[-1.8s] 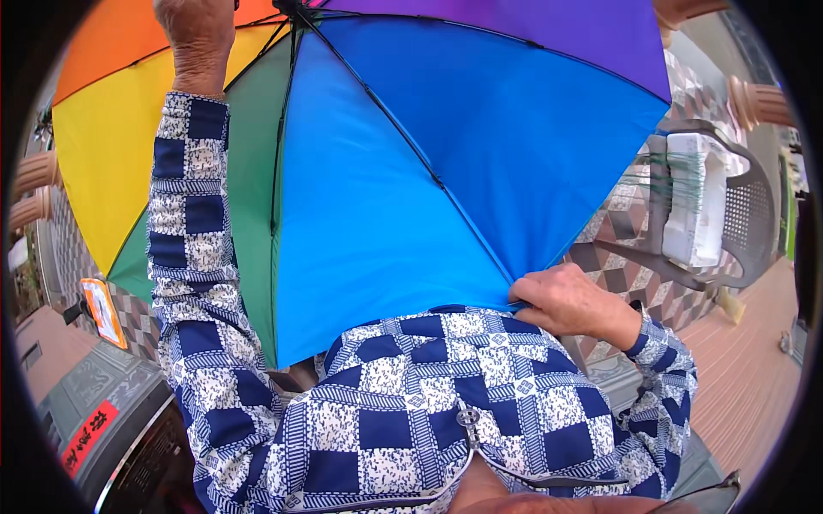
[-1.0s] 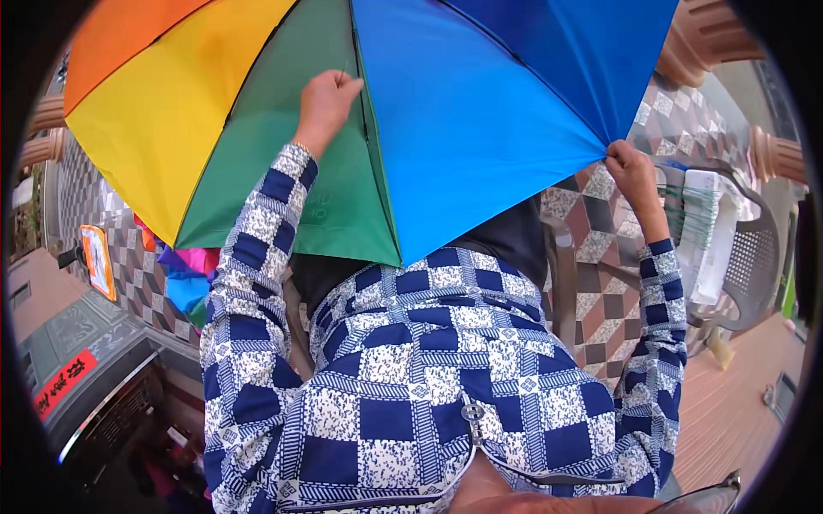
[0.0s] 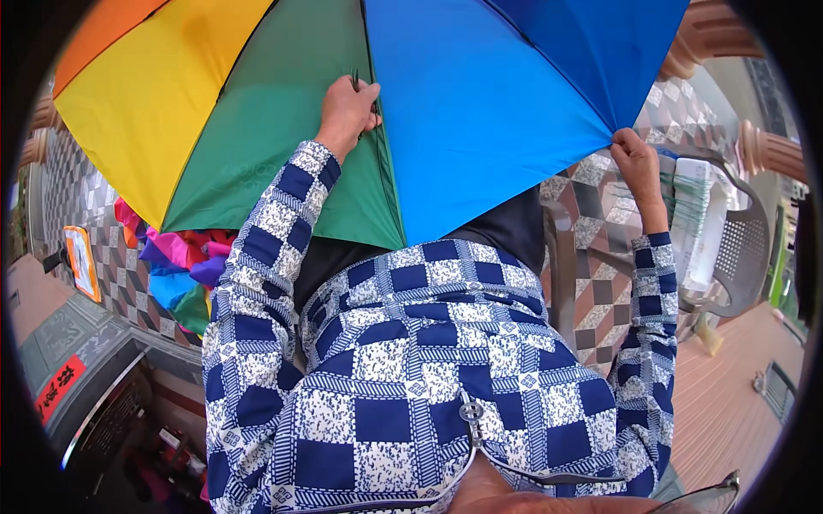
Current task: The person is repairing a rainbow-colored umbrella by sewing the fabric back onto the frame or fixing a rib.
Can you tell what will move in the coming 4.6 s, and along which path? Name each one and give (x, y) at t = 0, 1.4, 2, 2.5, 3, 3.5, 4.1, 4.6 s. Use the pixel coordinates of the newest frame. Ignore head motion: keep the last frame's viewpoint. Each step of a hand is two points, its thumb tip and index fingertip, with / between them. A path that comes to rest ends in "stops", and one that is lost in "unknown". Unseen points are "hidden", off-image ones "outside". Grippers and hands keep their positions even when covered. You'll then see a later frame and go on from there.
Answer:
rainbow umbrella: (396, 103) (385, 130) (384, 136) stops
black thread snips: (356, 85) (339, 107) (337, 108) (340, 110) (337, 109) (335, 105) stops
left hand: (373, 89)/(371, 92) (349, 88)/(352, 92) (349, 90)/(352, 93) (356, 97)/(354, 97) (352, 98)/(349, 94) stops
right hand: (616, 144)/(618, 143) (400, 96)/(396, 95) (387, 87)/(381, 87) (385, 91)/(380, 88) (383, 91)/(380, 77) (368, 97)/(370, 83) (366, 114)/(371, 99) (364, 106)/(369, 94)

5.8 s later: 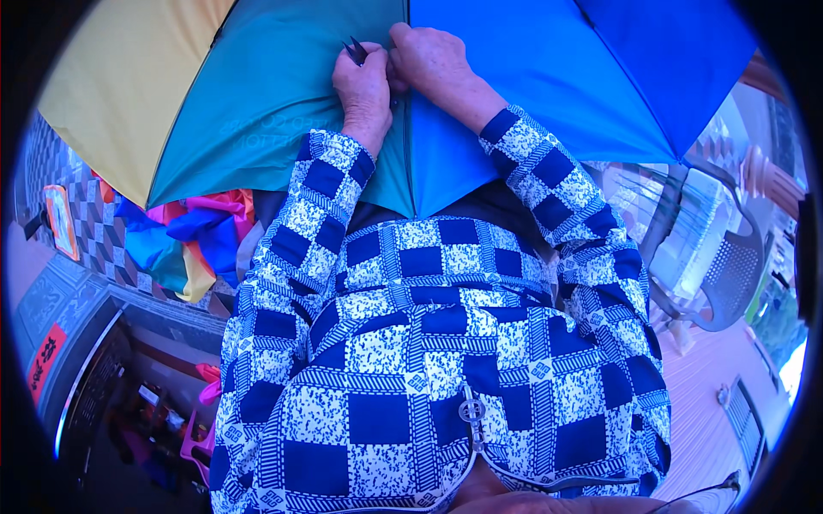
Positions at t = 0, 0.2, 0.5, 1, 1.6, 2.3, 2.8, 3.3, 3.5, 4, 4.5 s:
rainbow umbrella: (409, 109) (407, 108) (407, 109) (408, 108) (410, 109) (414, 100) (418, 98) (421, 97) (421, 98) stops
right hand: (396, 55)/(404, 49) (396, 54)/(404, 50) (397, 60)/(404, 58) (401, 56)/(403, 53) (403, 63)/(406, 53) (432, 59)/(431, 50) (431, 64)/(430, 65) (423, 52)/(421, 37) (418, 54)/(417, 43) (411, 52)/(415, 48) (411, 70)/(413, 51)

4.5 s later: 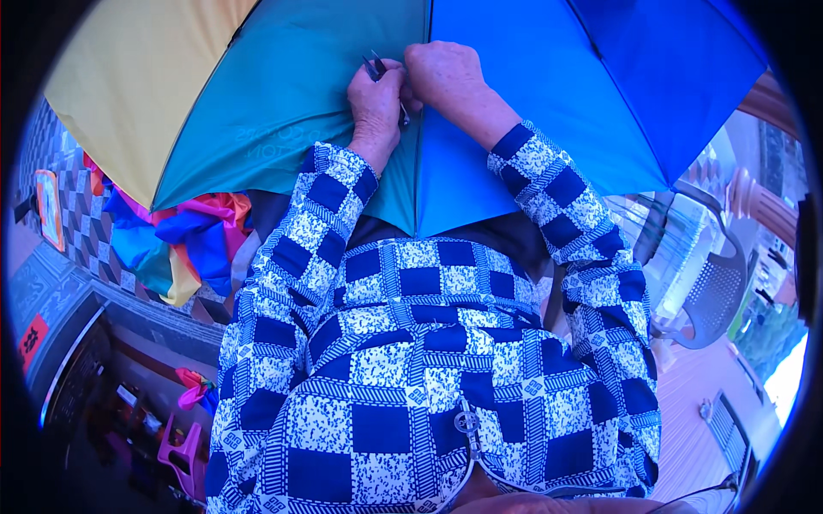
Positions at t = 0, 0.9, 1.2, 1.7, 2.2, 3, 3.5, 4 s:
rainbow umbrella: (423, 126) (428, 114) (436, 100) (440, 86) (448, 89) (442, 106) stops
black thread snips: (377, 71) (376, 71) (396, 62) (407, 59) (421, 55) (386, 54) (308, 8) (141, 112)
needle with green thread: hidden (433, 49) (510, 4) hidden hidden (432, 49) outside (128, 72)
left hand: (401, 70)/(403, 71) (406, 70)/(402, 68) (421, 66)/(413, 59) (433, 69)/(427, 54) (436, 67)/(436, 58) (426, 41)/(424, 46) outside (111, 92)/(119, 91)
right hand: (419, 91)/(422, 73) (438, 43)/(436, 48) outside/(507, 0) unknown

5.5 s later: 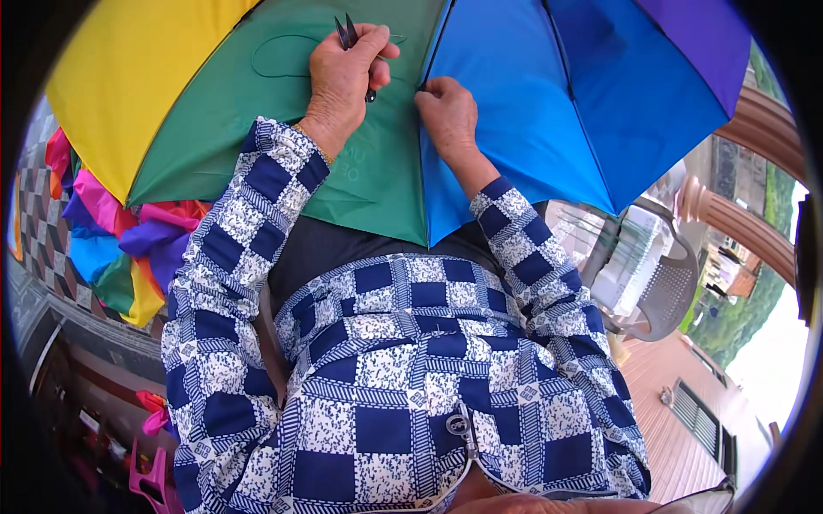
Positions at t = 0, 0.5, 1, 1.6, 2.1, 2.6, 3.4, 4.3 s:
rainbow umbrella: (409, 116) (390, 126) (390, 131) (394, 121) (399, 118) (396, 114) (394, 122) (399, 123)
black thread snips: (351, 42) (352, 65) (355, 66) (359, 68) (362, 71) (365, 68) (377, 62) (365, 69)
needle with green thread: (396, 42) (390, 64) (394, 67) (398, 71) (403, 77) (403, 76) (406, 80) (406, 86)
left hand: (383, 31)/(385, 38) (382, 57)/(382, 63) unknown
right hand: (425, 94)/(430, 86) (399, 122)/(401, 118) (400, 125)/(408, 123) (409, 120)/(408, 122) (418, 108)/(413, 109) (415, 104)/(409, 104) (405, 100)/(404, 102) (419, 87)/(417, 82)

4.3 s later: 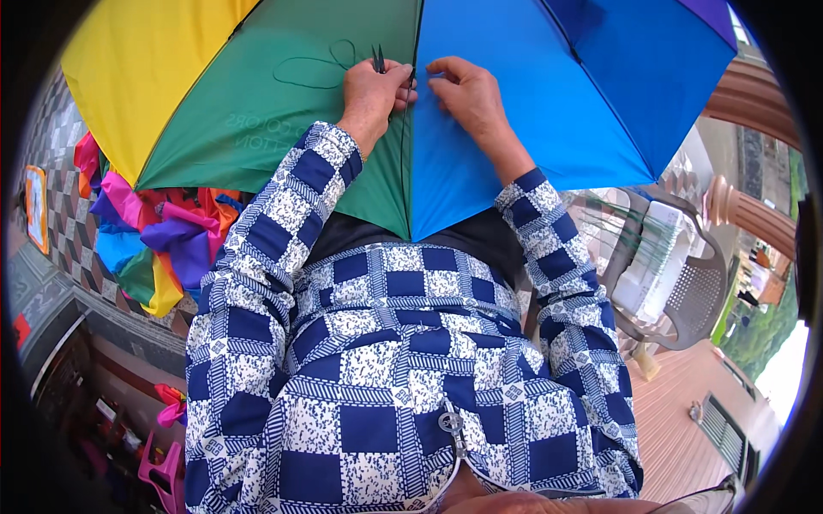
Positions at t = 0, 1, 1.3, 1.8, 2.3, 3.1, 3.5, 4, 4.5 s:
rainbow umbrella: (417, 116) (396, 116) (403, 110) (393, 112) (391, 112) (401, 105) (400, 112) (400, 118) (394, 120)
black thread snips: (379, 63) (354, 83) (363, 83) (381, 76) (368, 74) (346, 76) (345, 77) (349, 72) (353, 69)
needle with green thread: (422, 78) (669, 140) (752, 155) (756, 153) (761, 150) (400, 74) (396, 79) (394, 71) (393, 72)
left hand: (409, 66)/(408, 72) (371, 79)/(370, 81) (380, 81)/(379, 84) (387, 89)/(374, 83) (383, 84)/(378, 90) (367, 71)/(371, 75) (366, 70)/(371, 75) (376, 70)/(376, 74) (381, 67)/(381, 73)
right hand: (434, 78)/(432, 75) (691, 151)/(689, 146) (766, 180)/(764, 175) unknown

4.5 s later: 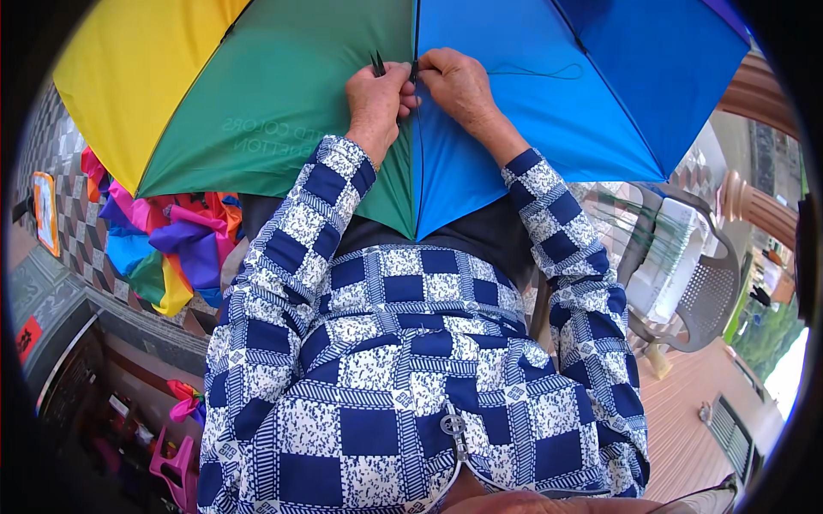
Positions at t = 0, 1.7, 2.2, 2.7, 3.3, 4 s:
rainbow umbrella: (419, 118) (413, 126) (412, 128) stops
black thread snips: (378, 67) (365, 78) stops
needle with green thread: (417, 71) (399, 72) stops
left hand: (406, 66)/(405, 71) (386, 72)/(388, 79) (387, 72)/(392, 78) unknown

